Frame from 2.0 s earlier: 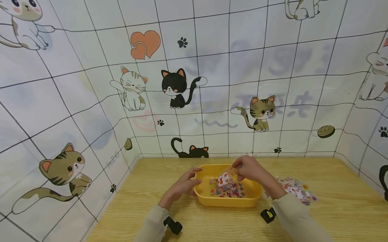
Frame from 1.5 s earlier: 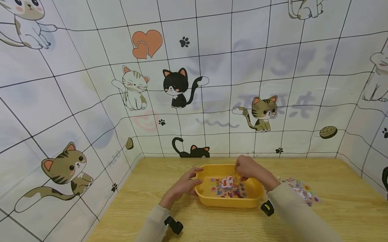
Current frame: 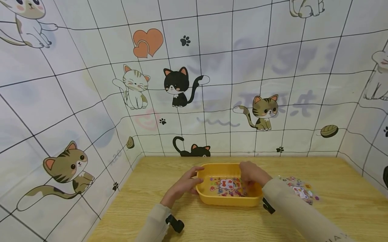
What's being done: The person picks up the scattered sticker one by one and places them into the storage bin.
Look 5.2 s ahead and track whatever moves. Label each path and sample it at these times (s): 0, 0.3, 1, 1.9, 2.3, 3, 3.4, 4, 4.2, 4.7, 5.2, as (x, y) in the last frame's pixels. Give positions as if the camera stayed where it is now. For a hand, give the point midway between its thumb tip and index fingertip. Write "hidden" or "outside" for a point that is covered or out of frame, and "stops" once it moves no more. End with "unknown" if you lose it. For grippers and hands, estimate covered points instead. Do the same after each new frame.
right hand: (248, 181) (247, 182) (246, 180) (253, 171) (281, 173) (305, 185) unknown

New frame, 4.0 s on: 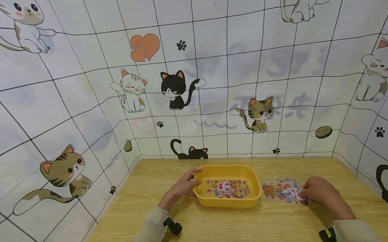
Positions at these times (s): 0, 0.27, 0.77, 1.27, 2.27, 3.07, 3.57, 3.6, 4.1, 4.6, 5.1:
clear sticker sheet with brown bear and white cat: (284, 192) (284, 192) (284, 192) (286, 189) (290, 184) (294, 172) (291, 167) (290, 167) (280, 165) (256, 166) (233, 172)

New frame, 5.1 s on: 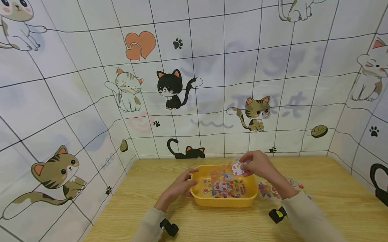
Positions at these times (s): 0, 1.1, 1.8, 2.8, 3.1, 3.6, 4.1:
clear sticker sheet with brown bear and white cat: (230, 173) (223, 184) stops
right hand: (243, 166) (235, 175) (239, 179) (236, 181) (236, 182) (238, 182) (241, 173)

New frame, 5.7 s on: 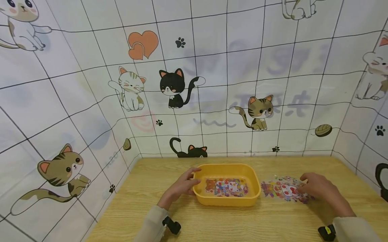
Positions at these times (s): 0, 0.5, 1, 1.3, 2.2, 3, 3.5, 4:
clear sticker sheet with white bunny and red bow: (288, 190) (288, 190) (288, 190) (288, 190) (288, 190) (288, 190) (289, 189) (293, 183)
right hand: (301, 185) (302, 193) (303, 193) (303, 194) (302, 191) (304, 190) (300, 184) (305, 179)

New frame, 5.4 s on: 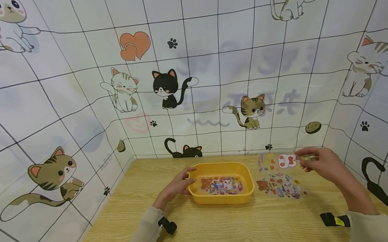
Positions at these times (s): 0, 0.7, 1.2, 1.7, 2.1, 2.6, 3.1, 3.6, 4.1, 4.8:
clear sticker sheet with white bunny and red bow: (286, 161) (269, 163) (245, 169) (226, 173) (219, 174) (222, 178) (223, 181) stops
right hand: (299, 158) (280, 160) (254, 165) (232, 169) (225, 168) (229, 174) (235, 174) stops

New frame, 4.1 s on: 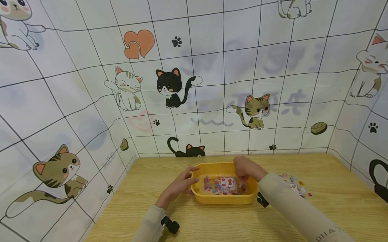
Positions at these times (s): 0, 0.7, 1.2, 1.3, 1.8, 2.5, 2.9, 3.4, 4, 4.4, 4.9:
right hand: (241, 175) (240, 175) (240, 178) (240, 179) (240, 180) (240, 172) (260, 167) (283, 177) (297, 184) (298, 186) (299, 187)

